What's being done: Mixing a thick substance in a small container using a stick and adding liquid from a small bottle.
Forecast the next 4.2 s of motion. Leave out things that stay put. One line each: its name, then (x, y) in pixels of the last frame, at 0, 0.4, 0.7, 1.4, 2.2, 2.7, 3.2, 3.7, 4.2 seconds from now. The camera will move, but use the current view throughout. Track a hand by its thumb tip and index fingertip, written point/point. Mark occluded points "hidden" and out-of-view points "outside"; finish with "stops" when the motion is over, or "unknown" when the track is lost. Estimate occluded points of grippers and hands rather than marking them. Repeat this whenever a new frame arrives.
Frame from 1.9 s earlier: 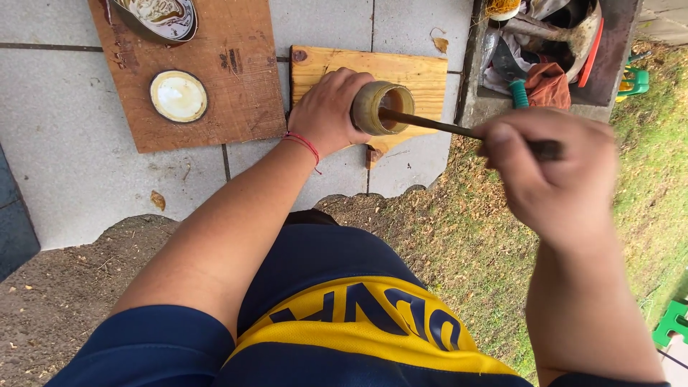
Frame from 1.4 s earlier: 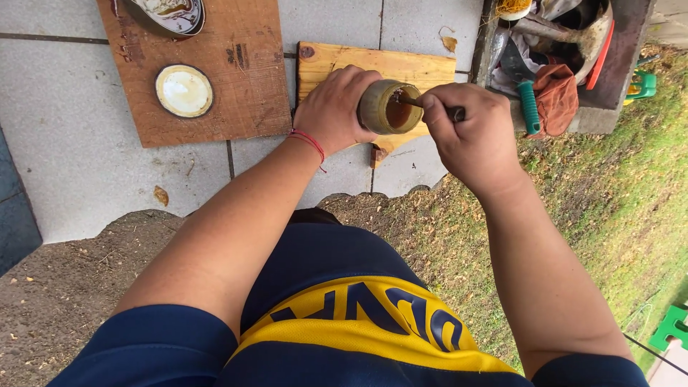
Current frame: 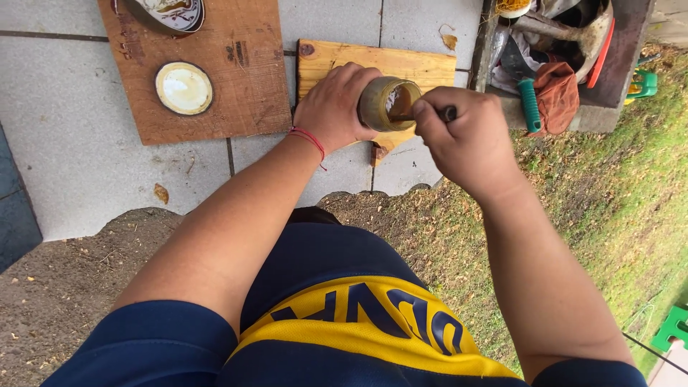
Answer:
dark stirring stick: (415, 116) (419, 114) (420, 96) (420, 102) (418, 118) (428, 104) (413, 106) stops
right hand: (416, 106)/(429, 137) (427, 104)/(425, 130) (431, 84)/(426, 109) (432, 88)/(421, 107) (421, 106)/(421, 131) (442, 89)/(429, 105) (418, 91)/(408, 110) (420, 91)/(409, 108) (424, 87)/(415, 110)

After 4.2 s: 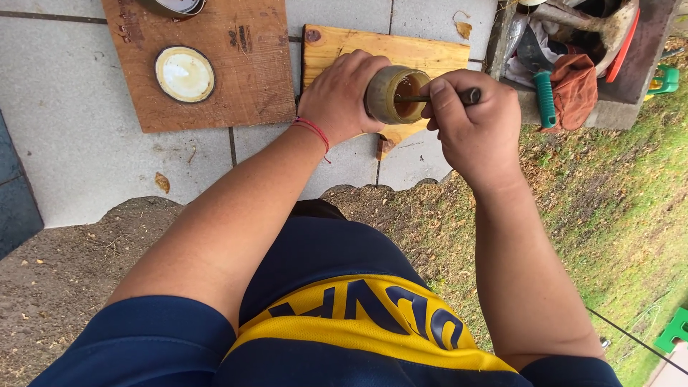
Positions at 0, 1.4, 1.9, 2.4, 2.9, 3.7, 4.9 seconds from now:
dark stirring stick: (427, 99) (421, 93) (431, 97) (422, 100) (435, 97) (418, 100) (446, 104)
right hand: (436, 78)/(425, 102) (425, 82)/(417, 112) (441, 82)/(429, 105) (424, 83)/(412, 111) (448, 82)/(436, 108) (423, 86)/(416, 106) (462, 92)/(444, 104)

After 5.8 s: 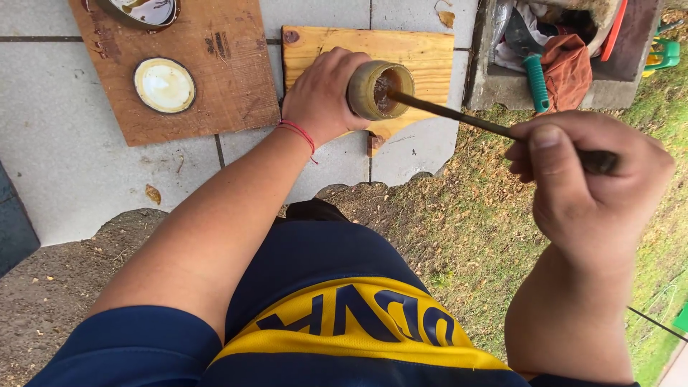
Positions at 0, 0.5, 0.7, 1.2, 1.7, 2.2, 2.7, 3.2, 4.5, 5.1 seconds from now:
dark stirring stick: (486, 126) (412, 96) (402, 82) (405, 104) (411, 85) (397, 85) (402, 105) (410, 84) (404, 104) (409, 101)
right hand: (542, 121)/(522, 129) (416, 83)/(426, 114) (405, 67)/(392, 80) (408, 90)/(407, 118) (422, 73)/(413, 103) (401, 69)/(391, 98) (405, 90)/(408, 123) (425, 69)/(412, 90) (409, 90)/(402, 110) (413, 87)/(409, 111)

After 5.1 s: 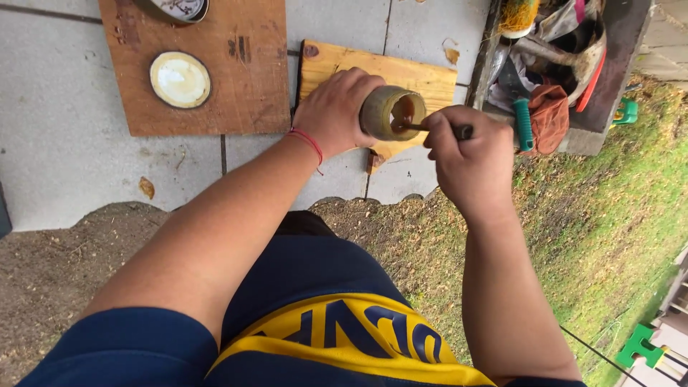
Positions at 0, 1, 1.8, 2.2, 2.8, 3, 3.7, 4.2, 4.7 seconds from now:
dark stirring stick: (426, 128) (417, 121) (428, 109) (421, 131) (428, 114) (420, 115) (428, 119) (420, 114) (419, 129)
right hand: (432, 115)/(424, 137) (417, 110)/(406, 133) (443, 99)/(427, 117) (428, 115)/(419, 138) (441, 102)/(425, 118) (429, 98)/(412, 119) (440, 106)/(425, 124) (428, 103)/(411, 119) (424, 115)/(414, 140)

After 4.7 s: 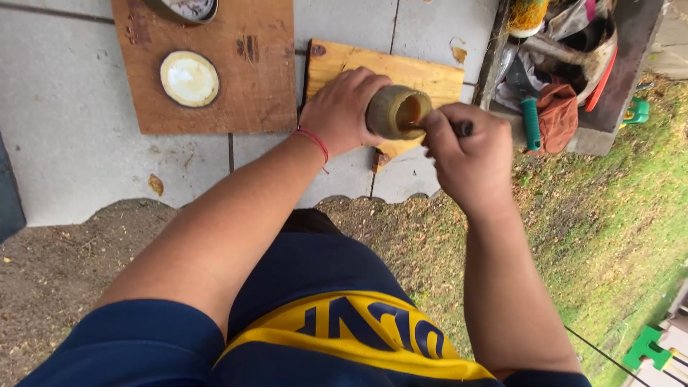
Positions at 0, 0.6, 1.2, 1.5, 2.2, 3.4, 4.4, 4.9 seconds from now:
dark stirring stick: (426, 128) (428, 132) (437, 122) (436, 112) (425, 123) (422, 125) (466, 138) (500, 157)
right hand: (431, 114)/(421, 139) (435, 118)/(426, 144) (448, 113)/(438, 127) (449, 103)/(437, 125) (428, 113)/(428, 146) (425, 111)/(416, 139) (504, 130)/(481, 147) (562, 162)/(532, 163)

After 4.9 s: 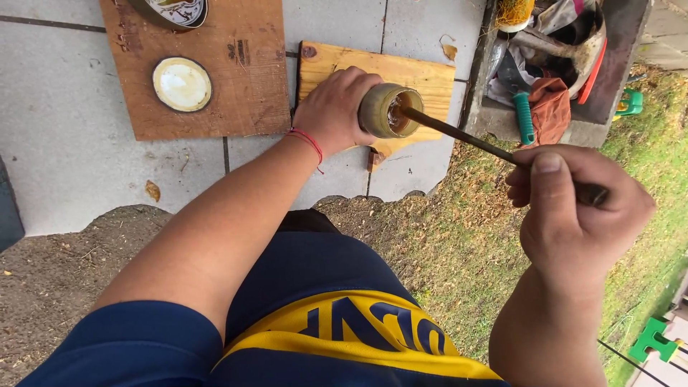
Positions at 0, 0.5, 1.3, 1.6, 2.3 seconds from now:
dark stirring stick: (489, 148) (416, 127) (424, 119) (430, 105) (422, 109)
right hand: (549, 150)/(520, 153) (422, 114)/(414, 138) (435, 110)/(421, 124) (443, 115)/(437, 110) (430, 110)/(434, 119)

